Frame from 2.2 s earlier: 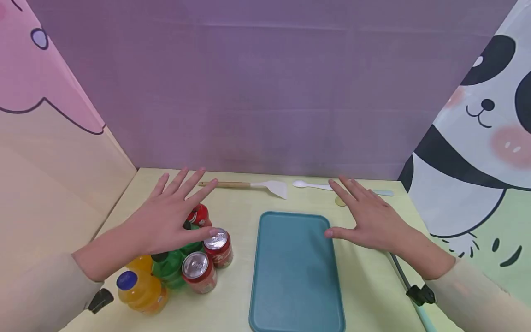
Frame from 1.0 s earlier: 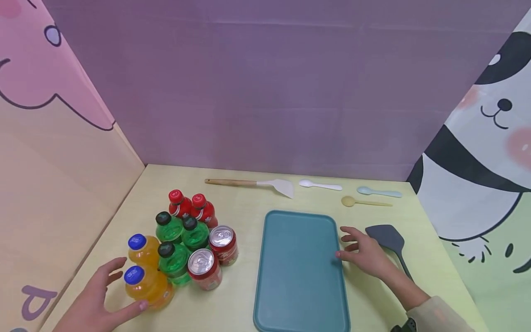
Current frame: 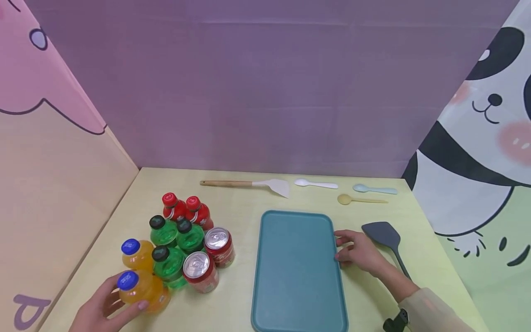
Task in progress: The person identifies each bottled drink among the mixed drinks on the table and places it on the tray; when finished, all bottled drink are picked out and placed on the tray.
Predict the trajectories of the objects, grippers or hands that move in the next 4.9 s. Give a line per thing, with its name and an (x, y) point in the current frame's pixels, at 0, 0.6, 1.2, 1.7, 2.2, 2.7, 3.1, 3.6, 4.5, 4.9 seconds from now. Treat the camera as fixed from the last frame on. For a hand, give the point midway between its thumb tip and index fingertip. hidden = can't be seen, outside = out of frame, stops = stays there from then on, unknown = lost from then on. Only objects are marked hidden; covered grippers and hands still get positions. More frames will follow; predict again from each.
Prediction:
orange juice bottle with blue cap: (145, 291) (138, 294) (140, 282) (226, 232) (296, 199) (320, 208) (323, 215) stops
left hand: (138, 281) (131, 285) (132, 273) (220, 224) (292, 190) (315, 197) (318, 203) (318, 204) (253, 189) (177, 205)

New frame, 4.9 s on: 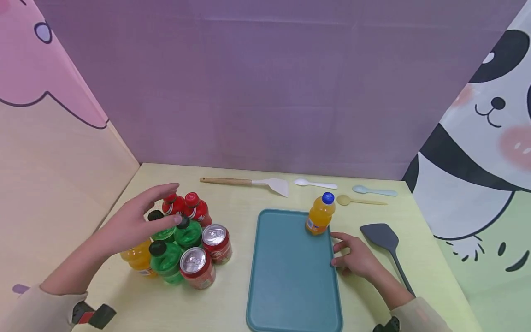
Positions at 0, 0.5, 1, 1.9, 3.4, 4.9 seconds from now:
orange juice bottle with blue cap: (139, 258) (139, 258) (137, 253) (124, 240) (285, 209) (297, 214)
left hand: (175, 201) (140, 228) (139, 244) (116, 229) (283, 196) (276, 192)

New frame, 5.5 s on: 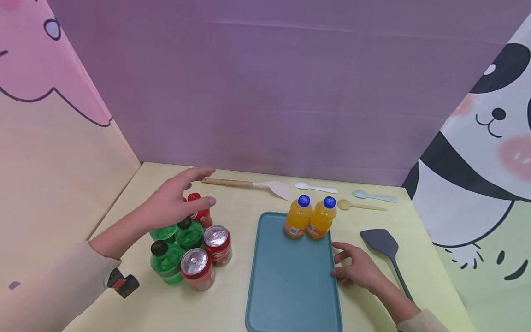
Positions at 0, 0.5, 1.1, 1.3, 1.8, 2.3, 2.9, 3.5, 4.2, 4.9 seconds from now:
green soda bottle with black cap: (163, 232) (163, 232) (164, 227) (164, 226) (164, 227) (161, 227) (145, 220) (163, 195) (252, 197) (273, 211)
left hand: (208, 186) (154, 200) (155, 222) (158, 222) (161, 223) (155, 221) (134, 206) (150, 181) (245, 182) (271, 197)

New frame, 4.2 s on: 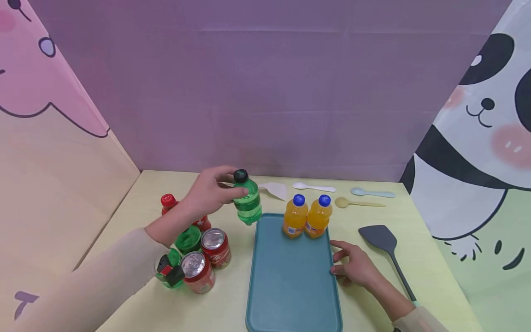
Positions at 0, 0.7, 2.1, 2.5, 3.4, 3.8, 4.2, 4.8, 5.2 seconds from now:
green soda bottle with black cap: (246, 198) (270, 212) stops
green soda bottle with black cap: (168, 268) (168, 268) (168, 268) (168, 268) (168, 268) (166, 266) (166, 266) (164, 266) (157, 259)
left hand: (239, 184) (267, 198) (241, 196) (197, 213) (158, 251) (163, 258) (165, 257) (163, 256) (153, 250)

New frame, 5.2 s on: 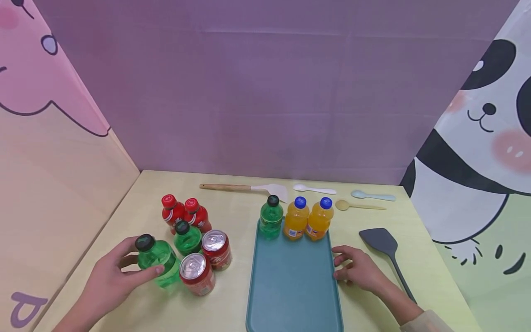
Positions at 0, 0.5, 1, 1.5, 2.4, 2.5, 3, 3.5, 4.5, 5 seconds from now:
green soda bottle with black cap: (158, 260) (156, 243) (224, 239) (291, 235) (325, 248) stops
left hand: (154, 251) (152, 236) (220, 231) (287, 226) (321, 240) (322, 241) (322, 242) (317, 243) (235, 220) (195, 219)

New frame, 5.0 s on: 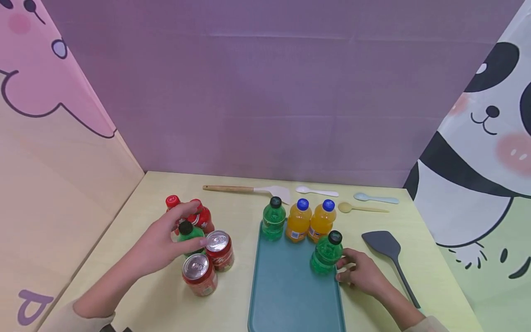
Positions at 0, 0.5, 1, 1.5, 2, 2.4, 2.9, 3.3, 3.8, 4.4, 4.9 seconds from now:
green soda bottle with black cap: (191, 239) (191, 239) (191, 239) (189, 240) (180, 239) (177, 232) (205, 223) (250, 227) (288, 242) (299, 250) (298, 251)
left hand: (198, 219) (189, 231) (190, 231) (186, 230) (172, 226) (168, 219) (198, 211) (245, 215) (286, 229) (297, 238) (296, 239)

